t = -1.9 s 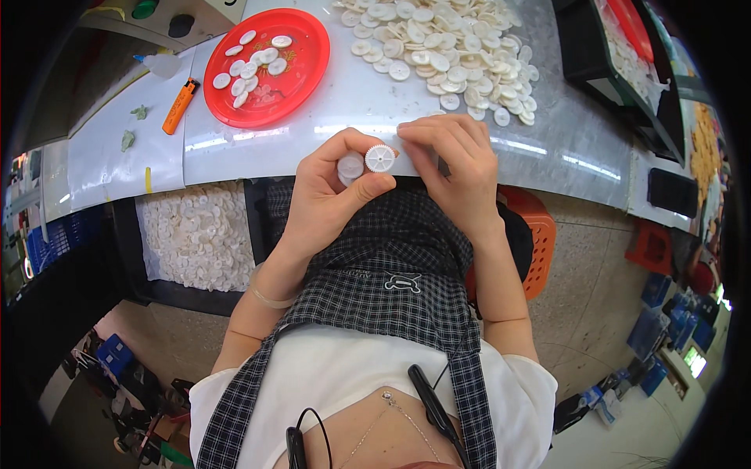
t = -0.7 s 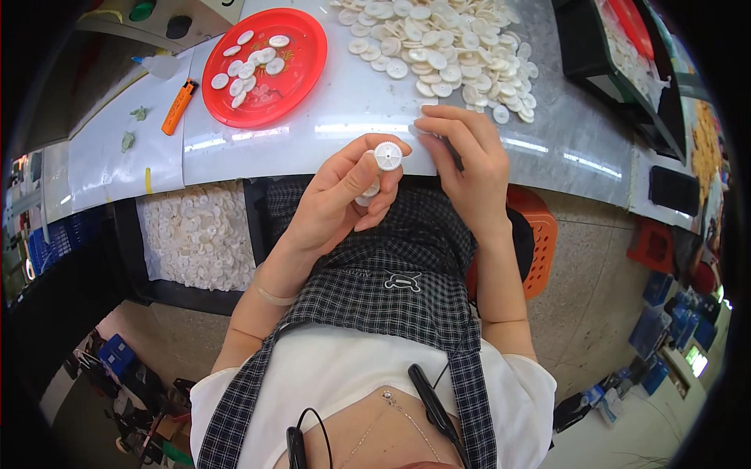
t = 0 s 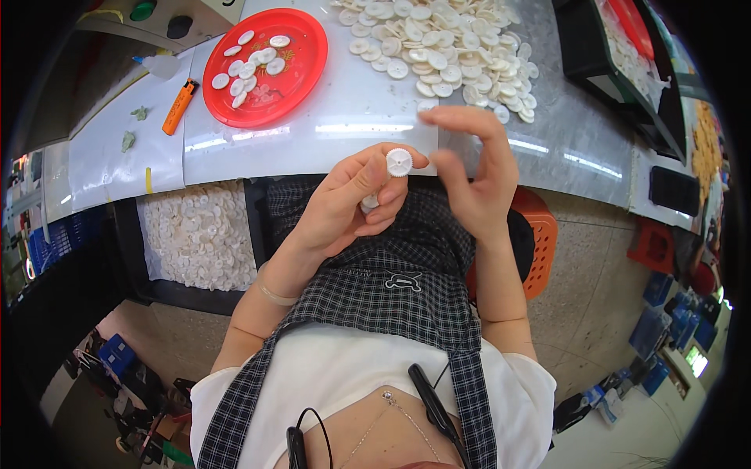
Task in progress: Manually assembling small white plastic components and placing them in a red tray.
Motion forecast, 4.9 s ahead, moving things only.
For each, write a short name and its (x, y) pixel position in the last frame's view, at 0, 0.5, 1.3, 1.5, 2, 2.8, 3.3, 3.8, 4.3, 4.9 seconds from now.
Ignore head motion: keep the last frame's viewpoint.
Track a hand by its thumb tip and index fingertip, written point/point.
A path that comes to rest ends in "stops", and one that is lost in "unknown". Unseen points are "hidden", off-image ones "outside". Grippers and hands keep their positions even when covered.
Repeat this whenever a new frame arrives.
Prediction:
bunch of white plastic gears: (370, 202) (370, 186) (351, 176) (351, 177) (367, 167) (353, 172) (276, 126) (349, 165) (340, 168) (377, 188)
white plastic gear: (399, 162) (380, 153) hidden hidden hidden hidden hidden hidden hidden hidden
white plastic gear: (426, 107) (416, 133) (394, 166) (395, 166) hidden hidden hidden hidden hidden hidden
white plastic gear: hidden hidden hidden hidden (402, 153) (386, 165) (314, 97) (282, 70) stops
white plastic gear: hidden hidden hidden hidden (426, 110) (414, 124) (408, 132) (389, 158) (378, 163) hidden
white plastic gear: hidden hidden hidden hidden (413, 100) (413, 100) (413, 100) (413, 100) (409, 127) (404, 161)
left hand: (375, 151)/(423, 162) (367, 146)/(405, 150) (409, 193)/(406, 151) (406, 191)/(403, 150) (399, 183)/(397, 142) (390, 185)/(384, 164) (328, 119)/(311, 91) (388, 172)/(392, 153) (379, 183)/(376, 158) (379, 146)/(412, 148)
right hand: (421, 155)/(442, 117) (425, 141)/(428, 127) (435, 135)/(434, 100) (422, 138)/(416, 114) (415, 167)/(426, 153) (419, 136)/(416, 121) (421, 139)/(424, 134) (397, 170)/(403, 165) (414, 139)/(406, 121) (401, 184)/(436, 107)

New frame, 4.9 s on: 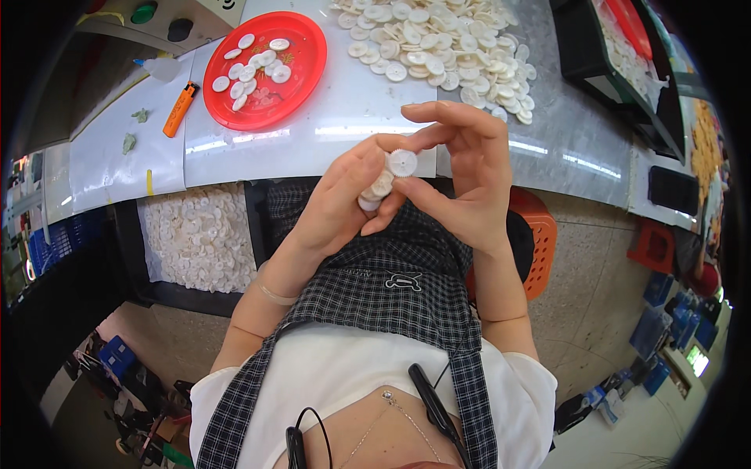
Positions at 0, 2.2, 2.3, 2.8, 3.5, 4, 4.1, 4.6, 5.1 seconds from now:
bunch of white plastic gears: (375, 190) (361, 170) (361, 170) (357, 167) (338, 169) (342, 171) (339, 174) (344, 174) (345, 180)
white plastic gear: hidden (396, 156) (396, 156) (365, 152) hidden hidden hidden hidden hidden
white plastic gear: hidden hidden hidden hidden hidden hidden hidden (392, 240) (391, 176)
left hand: (377, 148)/(410, 150) (398, 173)/(401, 143) (398, 173)/(401, 143) (372, 148)/(387, 136) (323, 123)/(349, 155) (327, 127)/(376, 129) (320, 126)/(375, 133) (377, 174)/(398, 162) (406, 211)/(401, 164)
right hand: (399, 186)/(434, 109) (434, 121)/(438, 92) (432, 122)/(433, 95) (415, 152)/(426, 135) (432, 129)/(425, 123) (417, 183)/(416, 163) (408, 184)/(404, 165) (406, 248)/(398, 239) (432, 126)/(425, 99)

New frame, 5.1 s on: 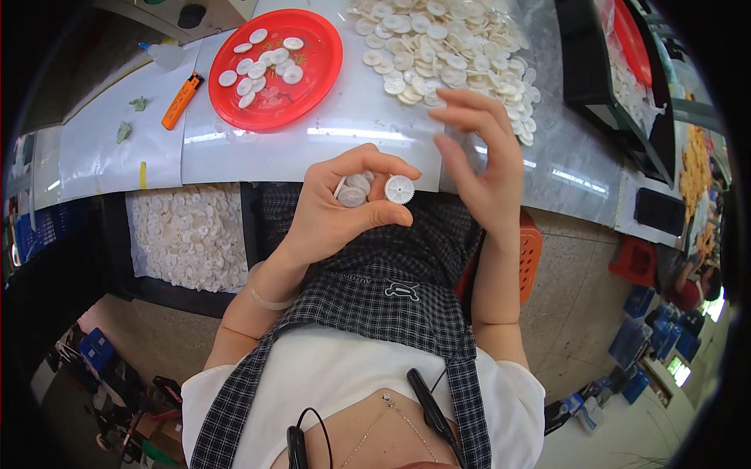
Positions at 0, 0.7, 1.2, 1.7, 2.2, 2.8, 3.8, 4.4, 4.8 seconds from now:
bunch of white plastic gears: (353, 189) (348, 180) (354, 177) (348, 180) (353, 171) (364, 180) (252, 123) (348, 178) (347, 172)
white plastic gear: (399, 189) (369, 171) hidden hidden hidden hidden hidden hidden hidden
white plastic gear: hidden (430, 139) (392, 169) (388, 172) hidden hidden hidden hidden hidden
white plastic gear: hidden hidden hidden (439, 134) (422, 189) (405, 177) hidden hidden hidden
white plastic gear: hidden hidden hidden (422, 120) (422, 120) (422, 120) (411, 171) (391, 172) (383, 159)
white plastic gear: hidden hidden hidden (434, 109) (434, 109) (434, 109) (434, 109) (434, 109) (405, 144)
left hand: (412, 225)/(409, 178) (393, 194)/(389, 147) (402, 189)/(400, 154) (398, 195)/(396, 158) (388, 175)/(384, 140) (413, 199)/(408, 167) (305, 104)/(284, 75) (400, 193)/(398, 157) (392, 184)/(389, 148)
right hand: (441, 142)/(438, 116) (438, 142)/(446, 131) (431, 135)/(440, 119) (440, 145)/(448, 128) (423, 193)/(432, 184) (435, 152)/(438, 129) (416, 179)/(426, 166) (437, 131)/(439, 114) (426, 152)/(430, 144)

